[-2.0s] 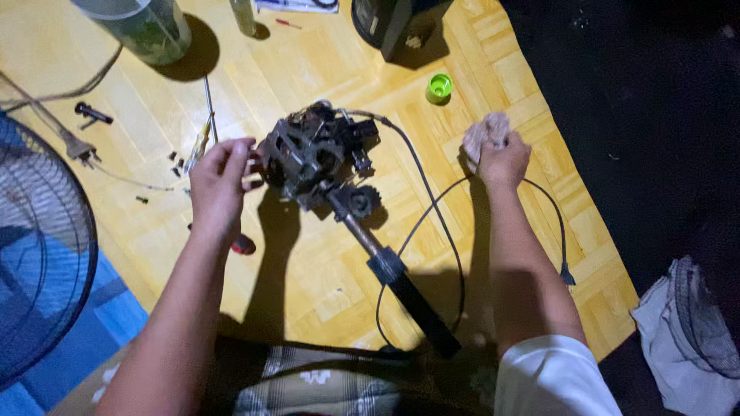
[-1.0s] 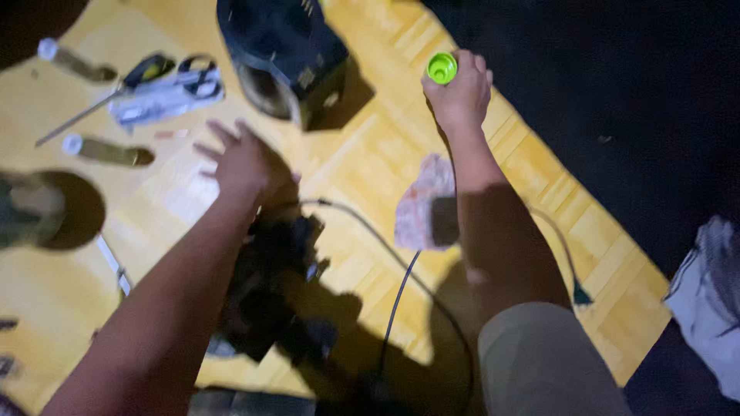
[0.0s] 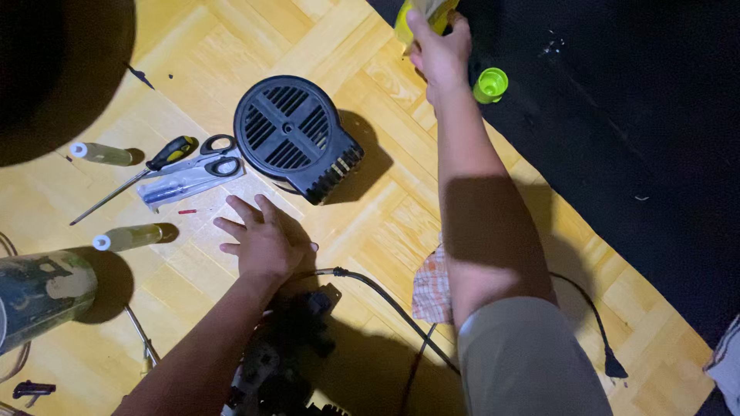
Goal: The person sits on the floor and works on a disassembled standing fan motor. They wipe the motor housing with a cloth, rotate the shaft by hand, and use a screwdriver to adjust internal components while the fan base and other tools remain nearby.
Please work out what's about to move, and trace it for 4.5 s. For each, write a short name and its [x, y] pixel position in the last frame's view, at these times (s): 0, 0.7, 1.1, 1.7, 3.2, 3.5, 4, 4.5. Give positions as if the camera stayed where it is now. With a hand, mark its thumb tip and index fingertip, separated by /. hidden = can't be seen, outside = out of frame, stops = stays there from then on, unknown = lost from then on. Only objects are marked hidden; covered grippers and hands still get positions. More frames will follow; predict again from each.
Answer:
standing fan with exposed motor: [277, 358] [277, 358] [277, 358] [257, 362] [234, 367] stops
bottle of yellow liquid: [421, 18] hidden hidden hidden hidden hidden [310, 133] [310, 133]
left hand: [314, 248]/[255, 195] [307, 213]/[253, 162] [153, 324]/[141, 296] [225, 388]/[245, 368] [219, 397]/[220, 363] [227, 391]/[223, 362] [224, 393]/[222, 358] [231, 384]/[228, 353]
right hand: [411, 15]/[437, 8] [478, 218]/[485, 200] [374, 358]/[374, 345] [344, 336]/[344, 342] [283, 329]/[276, 320] [274, 343]/[273, 322] [281, 342]/[284, 313] [273, 355]/[282, 326]

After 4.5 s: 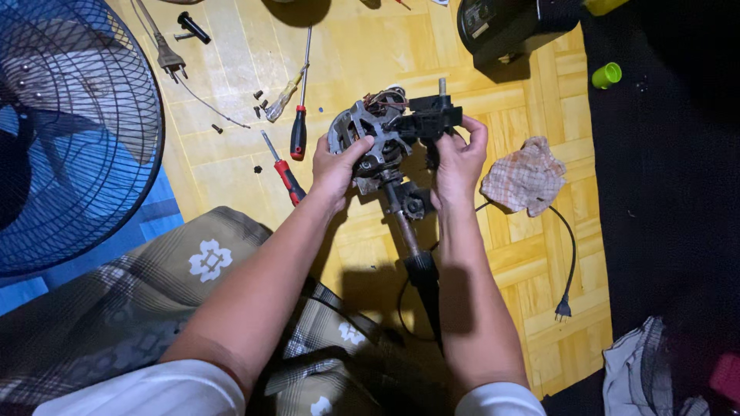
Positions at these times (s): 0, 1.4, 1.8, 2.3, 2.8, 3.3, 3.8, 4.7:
standing fan with exposed motor: [376, 134] [387, 124] [385, 124] [388, 125] [382, 135] [371, 142] [513, 74] outside
left hand: [370, 140]/[349, 131] [386, 129]/[350, 120] [390, 131]/[346, 126] [395, 133]/[345, 125] [383, 126]/[370, 125] [375, 136]/[349, 133] [525, 68]/[491, 40] outside
right hand: [439, 131]/[458, 118] [444, 118]/[463, 105] [447, 119]/[459, 111] [452, 122]/[462, 115] [406, 127]/[423, 115] [400, 143]/[413, 125] [503, 267]/[521, 239] outside

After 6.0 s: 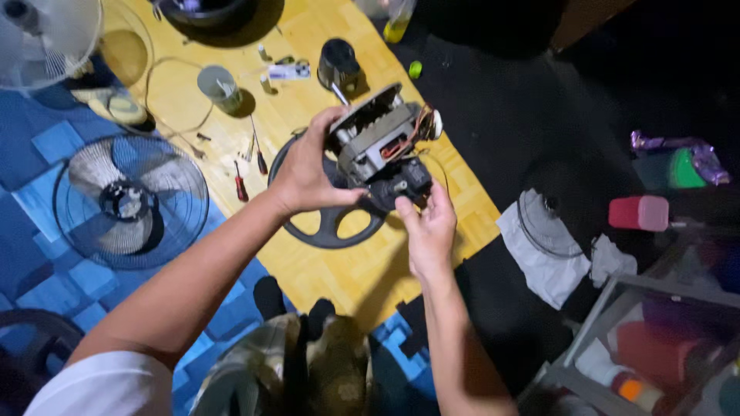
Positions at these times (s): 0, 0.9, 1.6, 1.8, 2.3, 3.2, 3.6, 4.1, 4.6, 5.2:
standing fan with exposed motor: [382, 144] [374, 149] [349, 139] [345, 137] [375, 132] [429, 36] [425, 32] [397, 3] [395, 11] [399, 9]
left hand: [361, 193]/[340, 110] [340, 182]/[306, 112] [343, 204]/[291, 170] [352, 214]/[299, 140] [340, 207]/[324, 128] [374, 208]/[332, 181] [369, 202]/[318, 170] [349, 206]/[330, 191] [368, 247]/[345, 216] [370, 243]/[346, 211]
right hand: [398, 200]/[416, 169] [382, 214]/[406, 189] [407, 188]/[409, 183] [408, 202]/[413, 187] [385, 230]/[401, 204] [402, 252]/[424, 227] [401, 254]/[424, 230] [395, 255]/[410, 241] stops

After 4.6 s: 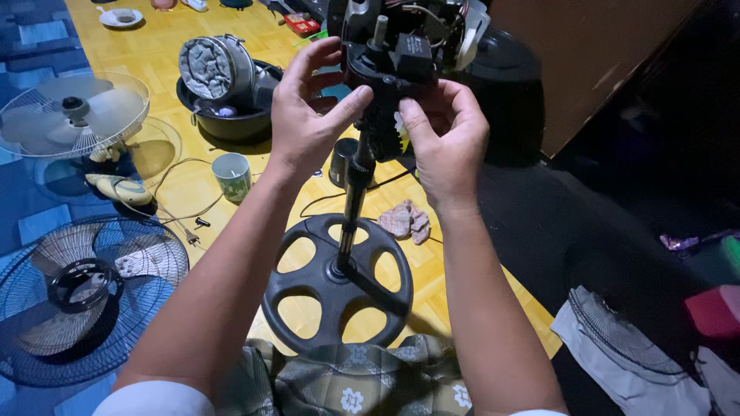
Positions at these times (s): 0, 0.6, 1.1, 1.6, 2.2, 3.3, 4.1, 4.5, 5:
standing fan with exposed motor: [395, 44] [399, 41] [399, 38] [398, 40] [355, 256] stops
checkered cloth rag: [404, 221] [404, 221] [404, 221] [404, 221] [404, 221] [410, 206] [447, 205] [377, 217] [378, 214]
left hand: [368, 93]/[340, 41] [369, 91]/[343, 40] [376, 96]/[335, 31] [369, 109]/[326, 45] [343, 169]/[389, 169] [422, 215]/[416, 207] [440, 184]/[448, 206] [375, 211]/[378, 209] [359, 213]/[362, 210]
right hand: [403, 101]/[419, 84] [406, 97]/[416, 86] [410, 99]/[421, 84] [413, 104]/[426, 88] [523, 149]/[478, 148] [490, 232]/[479, 235] [454, 204]/[445, 196] [385, 238]/[383, 222] [373, 224]/[377, 203]

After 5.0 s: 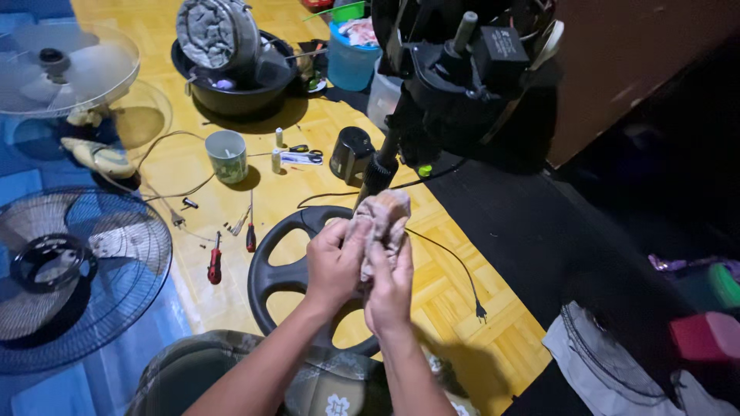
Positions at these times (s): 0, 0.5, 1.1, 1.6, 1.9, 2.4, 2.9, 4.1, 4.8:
standing fan with exposed motor: [462, 64] [462, 64] [445, 41] [451, 47] [446, 50] [451, 56] [451, 56] [452, 41] [464, 41]
checkered cloth rag: [382, 225] [354, 158] [367, 185] [357, 164] [370, 155] [385, 189] [472, 171] [491, 196] [409, 280]
left hand: [367, 231]/[369, 226] [349, 144]/[354, 140] [378, 160]/[394, 138] [349, 137]/[351, 108] [334, 93]/[360, 107] [379, 143]/[368, 141] [356, 55]/outside [397, 51]/outside [388, 44]/outside
right hand: [380, 243]/[386, 220] [435, 141]/[507, 140] [458, 105]/[502, 111] [459, 105]/[513, 109] [451, 115]/[504, 115] [414, 188]/[458, 170] [460, 164]/[518, 157] [496, 187]/[511, 180] [463, 189]/[507, 172]

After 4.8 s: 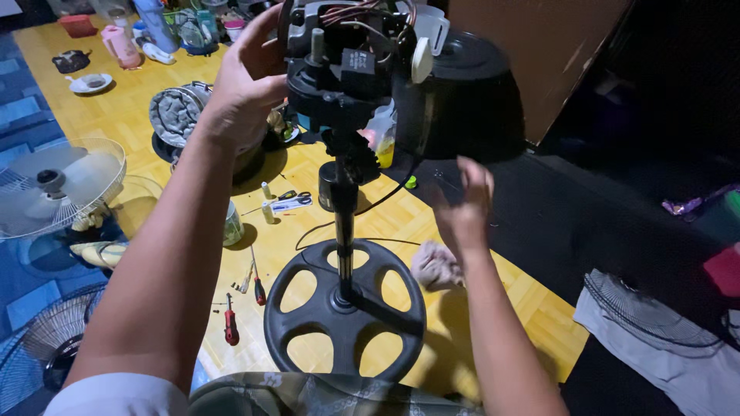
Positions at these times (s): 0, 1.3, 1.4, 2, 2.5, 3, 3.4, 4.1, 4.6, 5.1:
standing fan with exposed motor: [347, 58] [330, 71] [326, 68] [345, 67] [338, 63] [331, 64] [318, 66] [323, 70] [316, 72] [323, 65]
left hand: [295, 81]/[294, 4] [337, 131]/[258, 78] [343, 120]/[254, 66] [343, 116]/[265, 57] [359, 118]/[279, 59] [309, 110]/[289, 77] [316, 113]/[292, 77] [313, 116]/[296, 80] [313, 109]/[289, 72] [331, 102]/[279, 14]
right hand: [427, 187]/[460, 158] [367, 91]/[418, 48] [369, 90]/[418, 49] [403, 78]/[400, 75] [370, 126]/[397, 84] [374, 116]/[396, 88] [379, 109]/[396, 100] [375, 112]/[396, 106] [351, 109]/[401, 99] [351, 111]/[399, 94]

